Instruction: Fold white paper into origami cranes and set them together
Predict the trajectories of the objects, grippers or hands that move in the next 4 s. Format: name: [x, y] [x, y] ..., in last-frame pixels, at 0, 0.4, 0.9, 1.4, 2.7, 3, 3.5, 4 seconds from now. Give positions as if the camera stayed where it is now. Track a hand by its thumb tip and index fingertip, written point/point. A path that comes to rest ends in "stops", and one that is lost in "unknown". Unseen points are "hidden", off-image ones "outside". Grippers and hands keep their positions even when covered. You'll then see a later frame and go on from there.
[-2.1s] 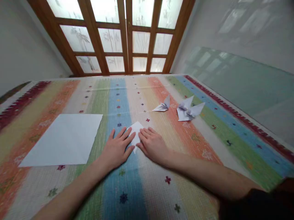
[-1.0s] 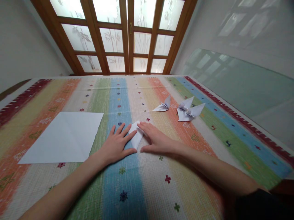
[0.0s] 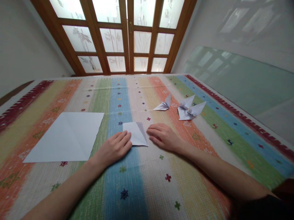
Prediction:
left hand: [128, 145]/[129, 146] [134, 144]/[129, 144] [140, 148]/[133, 143] [140, 145]/[135, 144] [137, 139]/[138, 138] [135, 135]/[136, 136] [133, 134]/[135, 135] [137, 145]/[133, 124]
right hand: [150, 138]/[147, 134] [151, 140]/[148, 139] [151, 147]/[148, 145] [151, 147]/[148, 146] [149, 145]/[144, 137] [150, 142]/[146, 139] [146, 143]/[142, 139] [133, 156]/[130, 140]

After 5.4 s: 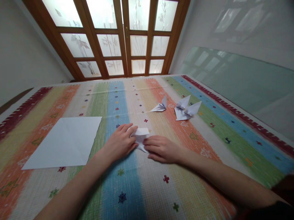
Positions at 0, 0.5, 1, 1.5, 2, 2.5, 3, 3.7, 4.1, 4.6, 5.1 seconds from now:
partly folded white paper crane: [141, 137] [141, 137] [141, 134] [140, 131] [139, 130] [138, 131] stops
left hand: [137, 144]/[133, 142] [137, 142]/[135, 139] [135, 135]/[142, 123] [135, 133]/[133, 131] [137, 130]/[138, 107] [142, 136]/[144, 122] [136, 132]/[139, 124] [140, 126]/[141, 121] [143, 122]/[145, 119] [144, 121]/[146, 120] [140, 121]/[142, 118]
right hand: [148, 157]/[144, 150] [148, 158]/[142, 153] [141, 161]/[144, 153] [138, 154]/[136, 147] [136, 152]/[134, 145] [136, 153]/[133, 145] [137, 151]/[133, 140] stops

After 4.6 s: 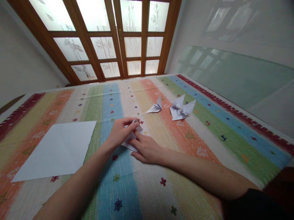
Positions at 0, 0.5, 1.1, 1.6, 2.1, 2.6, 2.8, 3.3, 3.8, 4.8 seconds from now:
partly folded white paper crane: [131, 136] [132, 135] [133, 134] [136, 139] [133, 139] [135, 139] [136, 139] [133, 147] stops
left hand: [139, 123]/[140, 122] [134, 124]/[136, 120] [132, 124]/[135, 121] [132, 125]/[135, 121] [128, 124]/[128, 115] [129, 125]/[127, 115] [128, 124]/[127, 116] [131, 124]/[130, 118] [131, 124]/[133, 117] [132, 126]/[135, 121]
right hand: [132, 154]/[130, 143] [131, 155]/[129, 143] [131, 155]/[127, 144] [134, 120]/[133, 121] [132, 115]/[129, 118] [131, 115]/[127, 117] [130, 114]/[127, 117] [134, 116]/[129, 112] [133, 116]/[129, 116] [135, 115]/[131, 116]

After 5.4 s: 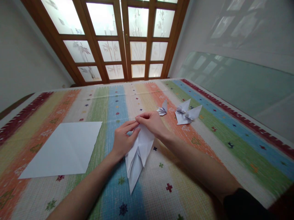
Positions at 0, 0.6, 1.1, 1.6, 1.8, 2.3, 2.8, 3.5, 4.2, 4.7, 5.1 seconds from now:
partly folded white paper crane: [139, 151] [139, 151] [139, 147] [142, 149] [142, 150] [146, 146] [147, 143] [147, 139] [143, 141] [142, 137] [141, 136]
right hand: [136, 119]/[135, 122] [137, 119]/[135, 121] [137, 116]/[137, 121] [134, 119]/[136, 124] [134, 119]/[136, 124] [136, 117]/[138, 123] [137, 115]/[140, 121] [140, 112]/[143, 118] [136, 116]/[139, 122] [136, 117]/[136, 118] [154, 141]/[147, 143]

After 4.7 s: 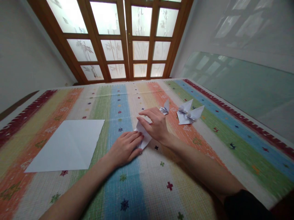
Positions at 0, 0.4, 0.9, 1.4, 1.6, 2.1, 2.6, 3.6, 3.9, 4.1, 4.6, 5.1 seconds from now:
partly folded white paper crane: [144, 136] [143, 135] [138, 135] [140, 128] [140, 129] [140, 130] [140, 129] [140, 130] [140, 129] [141, 129] [140, 154] [138, 159]
left hand: [142, 150]/[144, 138] [140, 150]/[143, 139] [134, 143]/[139, 138] [133, 148]/[141, 144] [137, 151]/[140, 147] [139, 151]/[138, 148] [137, 152]/[141, 148] [145, 155]/[144, 144] [144, 156]/[144, 144] [144, 156]/[144, 144] [131, 128]/[130, 124] [131, 129]/[135, 129]
right hand: [138, 116]/[138, 117] [156, 140]/[149, 142] [145, 139]/[140, 139] [140, 137]/[137, 136] [142, 139]/[137, 136] [143, 137]/[141, 122] [140, 130]/[139, 121] [141, 129]/[140, 123] [140, 123]/[138, 122] [141, 122]/[139, 122] [136, 128]/[137, 129] [133, 130]/[135, 131]

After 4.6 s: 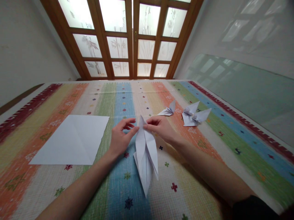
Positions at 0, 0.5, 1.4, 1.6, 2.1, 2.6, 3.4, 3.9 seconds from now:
partly folded white paper crane: [146, 153] [144, 158] [133, 169] [134, 169] [137, 170] [134, 169] [135, 163] [132, 162]
left hand: [138, 127]/[136, 122] [137, 127]/[140, 128] [138, 127]/[139, 131] [137, 127]/[137, 134] [136, 125]/[135, 129] [132, 123]/[132, 130] [130, 122]/[129, 129] [130, 123]/[129, 131]
right hand: [143, 126]/[143, 128] [140, 128]/[141, 130] [135, 136]/[141, 139] [135, 137]/[139, 140] [136, 138]/[140, 141] [134, 141]/[138, 143] [132, 139]/[135, 142] [131, 141]/[135, 146]

